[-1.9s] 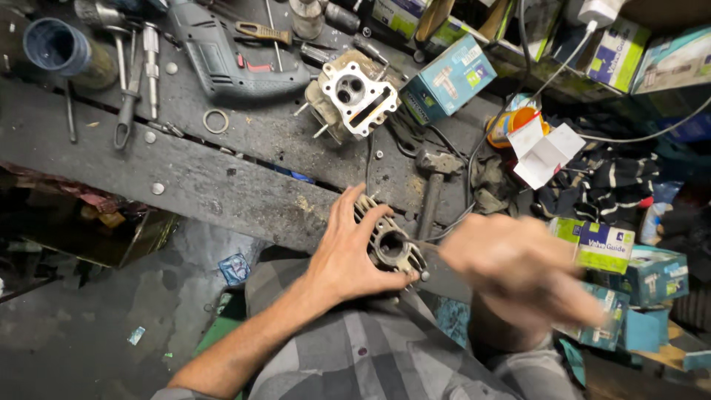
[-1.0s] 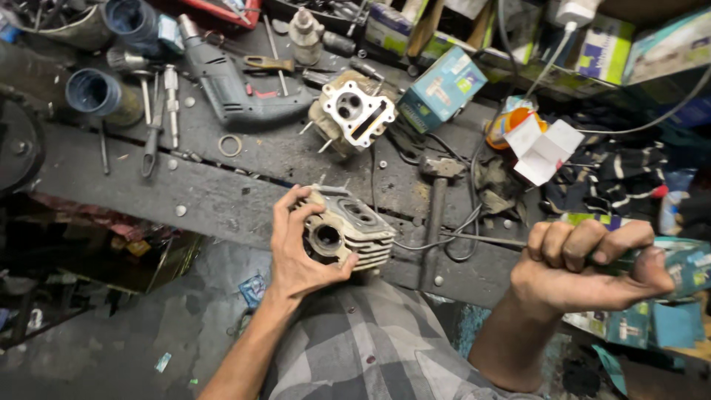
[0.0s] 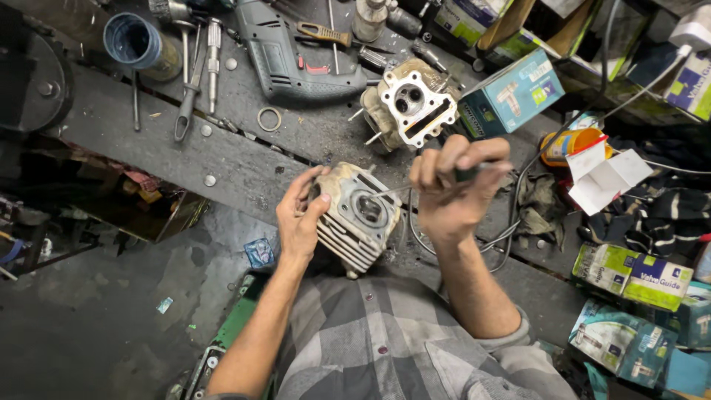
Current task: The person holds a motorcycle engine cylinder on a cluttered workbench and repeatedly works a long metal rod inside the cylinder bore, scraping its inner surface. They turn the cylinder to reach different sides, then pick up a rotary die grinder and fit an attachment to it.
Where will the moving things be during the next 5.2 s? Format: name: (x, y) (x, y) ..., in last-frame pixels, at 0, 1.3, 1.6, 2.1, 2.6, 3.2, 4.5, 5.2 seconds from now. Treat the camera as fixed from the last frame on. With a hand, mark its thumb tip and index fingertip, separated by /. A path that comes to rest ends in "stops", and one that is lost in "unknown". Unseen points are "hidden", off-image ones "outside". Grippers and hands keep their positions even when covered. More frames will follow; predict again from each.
finned motorcycle cylinder head with square face: (354, 216) (335, 212) (332, 216) (338, 214) (337, 210) (338, 207) (339, 214) (339, 213)
long metal rod tool with green handle: (411, 187) (364, 161) (384, 186) (354, 171) (411, 189) (375, 148) (396, 263) (389, 263)
left hand: (324, 199)/(319, 169) (302, 195)/(297, 172) (307, 191)/(313, 174) (319, 194)/(329, 180) (324, 200)/(335, 184) (330, 201)/(339, 188) (310, 210)/(325, 196) (319, 195)/(328, 171)
right hand: (504, 173)/(460, 166) (420, 82)/(402, 113) (462, 120)/(440, 148) (403, 109)/(389, 145) (494, 155)/(468, 182) (437, 96)/(421, 143) (530, 238)/(486, 252) (516, 273)/(475, 260)

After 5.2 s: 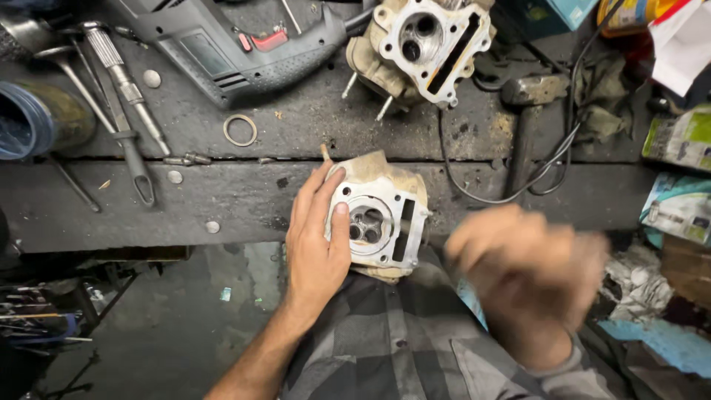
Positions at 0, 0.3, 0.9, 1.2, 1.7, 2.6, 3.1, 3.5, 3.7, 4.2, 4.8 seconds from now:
finned motorcycle cylinder head with square face: (375, 217) (375, 215) (362, 219) (364, 218) (361, 217) (362, 209) (364, 202) (367, 201) (366, 202) (364, 199) (364, 195)
long metal rod tool with green handle: (450, 246) (456, 202) (425, 227) (446, 201) (499, 253) (497, 232) (443, 193) (442, 220) (452, 235) (513, 268) (490, 268)
left hand: (343, 205)/(341, 169) (332, 212)/(335, 181) (321, 222)/(301, 178) (319, 205)/(308, 174) (314, 208)/(303, 180) (307, 195)/(302, 173) (309, 185)/(295, 159) (311, 191)/(292, 159) (314, 190)/(298, 158) (317, 181)/(287, 141) (317, 180)/(300, 155)
right hand: (621, 223)/(559, 216) (619, 192)/(545, 204) (555, 251)/(509, 255) (587, 182)/(530, 192) (671, 302)/(588, 291) (683, 271)/(618, 269) (569, 201)/(533, 209) (570, 280)/(516, 256) (568, 277)/(523, 265) (582, 321)/(545, 301) (515, 320)/(501, 307)

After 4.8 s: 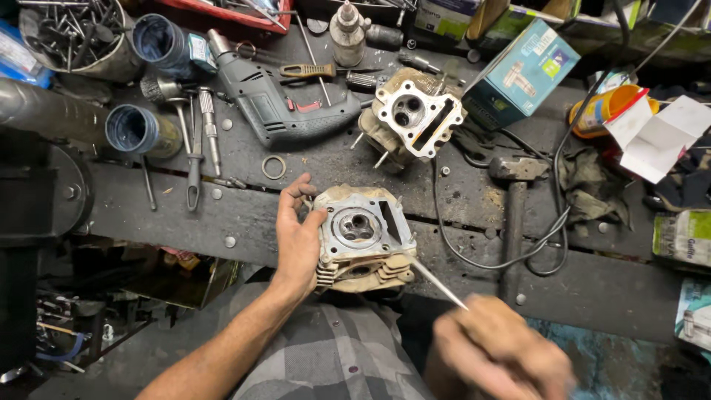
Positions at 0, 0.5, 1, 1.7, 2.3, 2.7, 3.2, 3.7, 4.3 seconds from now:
long metal rod tool with green handle: (458, 301) (416, 271) (490, 301) (390, 290) (352, 293) (341, 266) (337, 252) (322, 274) (331, 259)
left hand: (324, 214)/(315, 192) (324, 212)/(316, 188) (328, 211)/(320, 190) (330, 212)/(323, 194) (334, 212)/(327, 192) (336, 213)/(329, 190) (337, 204)/(342, 182) stops
right hand: (479, 357)/(469, 347) (454, 324)/(455, 322) (532, 354)/(516, 343) (414, 369)/(445, 355) outside/(343, 386) outside/(342, 386) (315, 351)/(352, 341) (289, 372)/(329, 363) (278, 370)/(310, 359)

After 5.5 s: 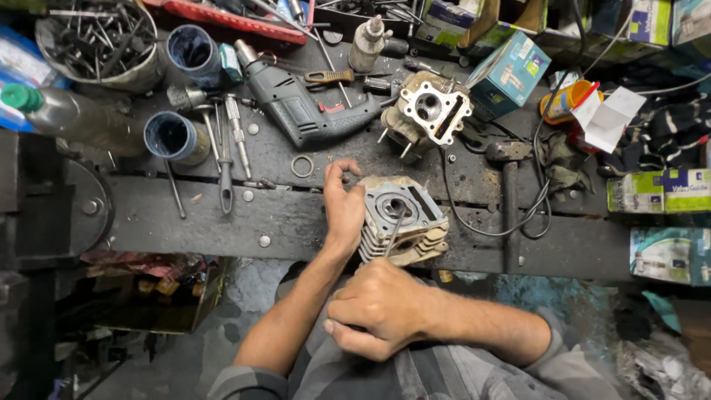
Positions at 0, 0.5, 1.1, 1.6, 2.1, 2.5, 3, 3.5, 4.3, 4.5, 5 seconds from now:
long metal rod tool with green handle: (387, 254) (384, 214) (374, 218) (375, 220) (378, 227) (367, 245) (392, 236) (405, 254) (456, 238) (448, 233) (468, 230)
left hand: (361, 190)/(358, 175) (361, 191)/(369, 179) (363, 183)/(366, 174) (360, 188)/(364, 180) (359, 184)/(356, 166) (359, 183)/(355, 165) (358, 185)/(352, 164) (358, 183)/(352, 165) (356, 182)/(353, 172) (356, 182)/(353, 172) (356, 187)/(338, 169)
right hand: (336, 328)/(363, 320) (318, 241)/(341, 255) (270, 259)/(299, 259) (305, 259)/(325, 260) (302, 284)/(315, 276) (320, 316)/(336, 301) (361, 322)/(383, 308) (419, 342)/(424, 319) (482, 278)/(492, 276) (484, 284)/(490, 274) (540, 270)/(537, 268)

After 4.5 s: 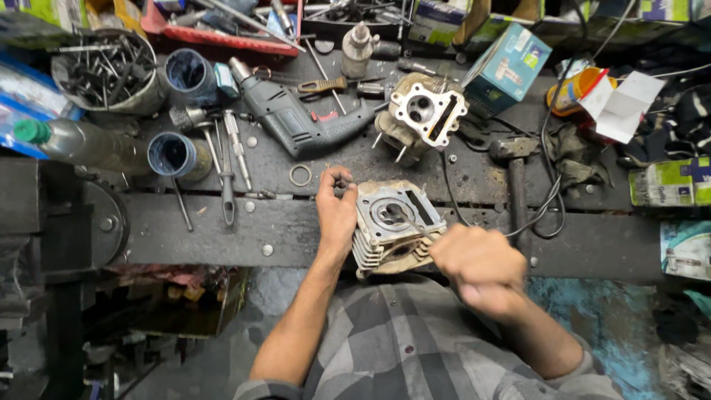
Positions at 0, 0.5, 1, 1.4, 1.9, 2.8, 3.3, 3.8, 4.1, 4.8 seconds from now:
finned motorcycle cylinder head with square face: (397, 226) (391, 225) (384, 233) (355, 245) (368, 231) (382, 233) (398, 277) (417, 293) (410, 271) (414, 269)
long metal rod tool with green handle: (430, 239) (458, 237) (534, 215) (527, 203) (523, 220) (532, 209) (556, 199) (567, 212) (627, 247) (493, 256)
left hand: (354, 188)/(350, 178) (354, 193)/(335, 175) (370, 231)/(328, 193) (347, 242)/(304, 230) (400, 221)/(324, 208) (425, 233)/(357, 190) (415, 329)/(374, 302) (378, 322)/(359, 268) (441, 348)/(367, 282) (448, 337)/(387, 296)
right hand: (465, 292)/(477, 280) (534, 274)/(535, 271) (636, 227)/(617, 237) (616, 194)/(601, 213) (598, 203)/(589, 218) (615, 200)/(601, 222) (645, 180)/(622, 209) (695, 214)/(646, 233) outside/(697, 278) outside/(666, 283)

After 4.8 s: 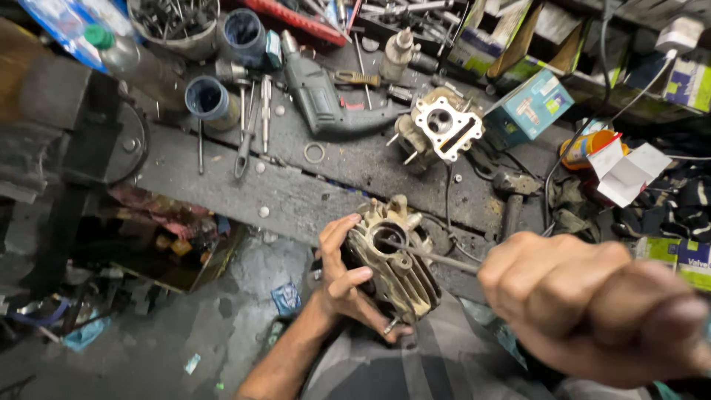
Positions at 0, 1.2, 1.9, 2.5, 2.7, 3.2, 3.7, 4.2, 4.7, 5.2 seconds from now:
finned motorcycle cylinder head with square face: (393, 258) (397, 226) (400, 222) (393, 221) (380, 217) (392, 197) (393, 197) (396, 197) (400, 194) (370, 205)
long metal rod tool with green handle: (469, 268) (527, 236) (289, 159) (315, 173) stops
left hand: (406, 331)/(361, 270) (419, 268)/(423, 197) (427, 264)/(424, 191) (369, 232)/(343, 184) (360, 218)/(341, 186) (373, 156)/(374, 136) (363, 170)/(370, 153) (382, 183)/(354, 159) (371, 183)/(350, 164) (355, 196)/(338, 172)
right hand: (687, 313)/(611, 317) outside/(660, 297) (250, 131)/(257, 141) (475, 230)/(473, 223) (468, 250)/(468, 244) (461, 228)/(460, 221) (456, 213)/(454, 206) (471, 172)/(480, 155) (443, 183)/(438, 170) (395, 211)/(398, 189)

